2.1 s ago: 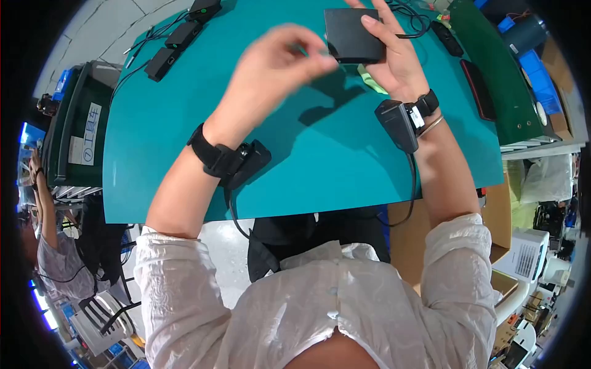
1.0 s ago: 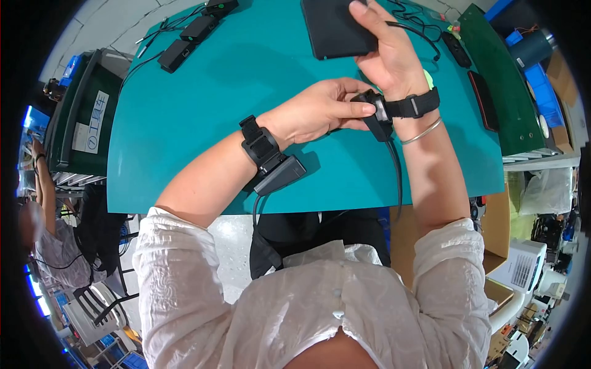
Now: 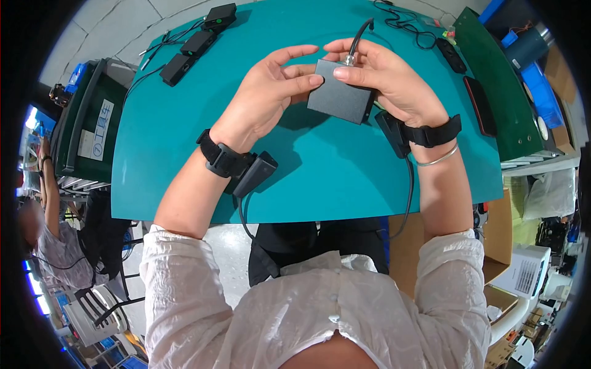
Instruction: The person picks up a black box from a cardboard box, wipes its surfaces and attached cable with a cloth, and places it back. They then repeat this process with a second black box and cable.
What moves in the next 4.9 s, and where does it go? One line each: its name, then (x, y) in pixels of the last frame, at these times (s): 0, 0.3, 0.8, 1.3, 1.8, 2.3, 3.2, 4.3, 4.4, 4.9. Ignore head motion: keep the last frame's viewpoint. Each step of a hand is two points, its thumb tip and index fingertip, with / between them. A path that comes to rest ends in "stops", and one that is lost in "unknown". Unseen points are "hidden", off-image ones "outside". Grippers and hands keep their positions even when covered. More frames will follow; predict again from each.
black box with attached cable: (341, 92) (345, 66) (307, 76) (329, 112) (350, 87) (367, 64) (327, 83) (265, 58) (256, 57) (223, 40)
left hand: (319, 76)/(316, 54) (304, 60)/(317, 54) (358, 146)/(368, 120) (284, 58)/(306, 54) (188, 31)/(198, 21) (271, 64)/(287, 45) (264, 50)/(273, 43) (248, 38)/(269, 45) (245, 35)/(269, 43) (199, 25)/(226, 21)
right hand: (336, 67)/(326, 58) (354, 50)/(342, 26) (313, 62)/(303, 28) (331, 92)/(304, 60) (346, 66)/(333, 49) (380, 46)/(369, 42) (337, 64)/(317, 56) (336, 55)/(332, 75) (341, 52)/(336, 74) (338, 60)/(327, 47)

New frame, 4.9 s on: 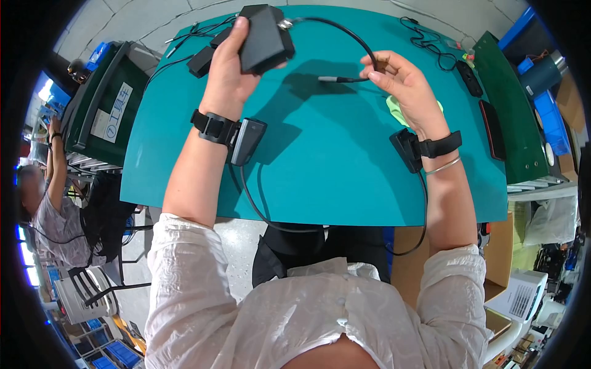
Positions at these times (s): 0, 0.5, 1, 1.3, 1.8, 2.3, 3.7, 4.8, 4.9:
black box with attached cable: (264, 39) (315, 66) (330, 81) (336, 84) (349, 79) (348, 71) (287, 73) (301, 78) (304, 69)
left hand: (242, 20)/(267, 21) (289, 45)/(297, 51) (320, 75)/(316, 68) (329, 79)/(329, 48) (315, 61)/(325, 47) (317, 67)/(328, 38) (283, 49)/(289, 35) (291, 50)/(307, 55) (283, 41)/(302, 43)
right hand: (371, 74)/(361, 60) (420, 56)/(409, 43) (379, 74)/(368, 74) (364, 77)/(353, 75) (384, 72)/(366, 77) (378, 69)/(360, 68) (412, 70)/(408, 58) (378, 77)/(371, 57) (389, 75)/(383, 56)

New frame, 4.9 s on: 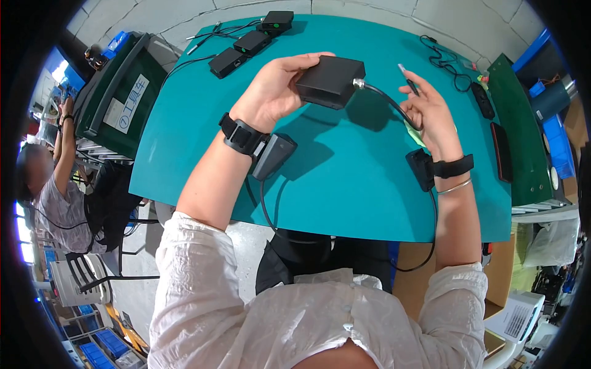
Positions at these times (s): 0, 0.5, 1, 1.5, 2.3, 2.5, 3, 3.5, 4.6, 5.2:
black box with attached cable: (331, 82) (315, 85) (373, 75) (373, 81) (400, 94) (420, 126) (522, 317) (447, 306) hidden hidden
left hand: (314, 53)/(331, 56) (302, 51)/(311, 54) (357, 66)/(378, 74) (356, 72)/(358, 66) (398, 92)/(393, 67) (416, 117)/(414, 93) (399, 180)/(406, 169) (407, 186)/(409, 177) (436, 277)/(441, 267) (370, 121)/(372, 128)
right hand: (410, 95)/(405, 75) (452, 82)/(455, 73) (433, 85)/(426, 78) (413, 102)/(396, 94) (394, 112)/(407, 64) (410, 134)/(430, 85) (518, 331)/(537, 303) (450, 299)/(454, 304) (513, 246)/(507, 238) (332, 51)/(330, 52)

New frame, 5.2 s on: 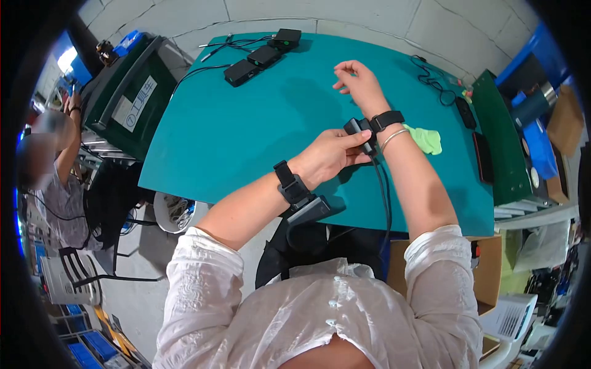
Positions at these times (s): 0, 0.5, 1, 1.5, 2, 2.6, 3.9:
black box with attached cable: (241, 72) (241, 72) (244, 73) (381, 105) (383, 101) (375, 96) (357, 90)
light green cloth: (425, 139) (425, 139) (425, 139) (425, 139) (425, 139) (425, 139) (376, 115)
left hand: (367, 129)/(368, 135) (349, 111)/(339, 109) (247, 85)/(231, 68) (375, 126)/(383, 85) (377, 98)/(377, 92) (379, 114)/(369, 81) (366, 109)/(351, 77)
right hand: (338, 71)/(335, 72) (353, 71)/(352, 66) (384, 74)/(379, 70) (381, 94)/(374, 82) (394, 89)/(387, 83) (387, 94)/(376, 95) (379, 109)/(370, 90)

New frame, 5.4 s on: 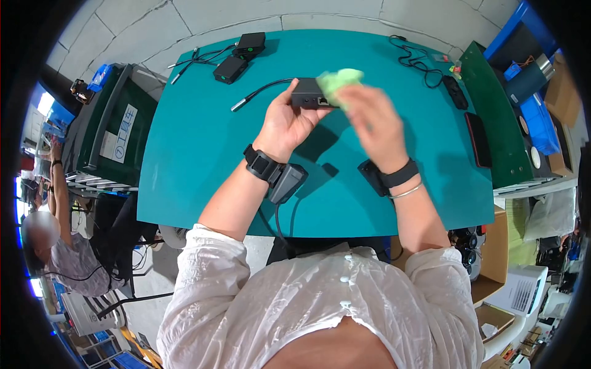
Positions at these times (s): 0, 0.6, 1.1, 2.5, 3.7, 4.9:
black box with attached cable: (314, 93) (319, 96) (326, 100) (331, 114) (336, 117) (298, 95)
light green cloth: (338, 84) (345, 78) (347, 96) (334, 114) (353, 112) (381, 94)
left hand: (293, 80)/(317, 78) (325, 98)/(323, 73) (334, 111)/(334, 86) (322, 90)/(345, 98) (334, 116)/(337, 99) (288, 87)/(298, 77)
right hand: (353, 110)/(342, 101) (351, 107)/(353, 77) (356, 105)/(350, 91) (345, 117)/(332, 102) (364, 100)/(352, 98) (396, 90)/(397, 82)

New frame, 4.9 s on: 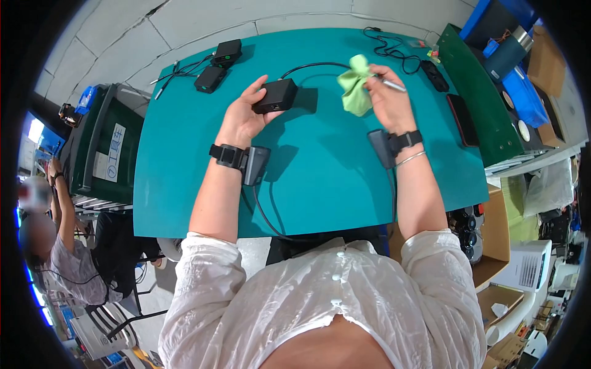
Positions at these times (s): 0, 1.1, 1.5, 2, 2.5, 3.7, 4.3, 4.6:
black box with attached cable: (274, 96) (303, 91) (298, 86) (289, 82) (289, 81) (268, 84) (295, 81) (311, 84)
light green cloth: (356, 85) (304, 105) (278, 113) (277, 114) (292, 135) (357, 94) (345, 104) (345, 104)
left hand: (264, 89)/(273, 78) (297, 92)/(299, 80) (288, 89)/(291, 78) (290, 89)/(281, 79) (296, 91)/(283, 71) (272, 85)/(262, 76) (293, 92)/(272, 56) (315, 105)/(296, 68)
right hand: (370, 79)/(370, 71) (308, 135)/(298, 133) (299, 140)/(288, 138) (297, 113)/(294, 102) (298, 123)/(296, 132) (371, 90)/(377, 79) (368, 82)/(362, 74) (365, 83)/(355, 81)

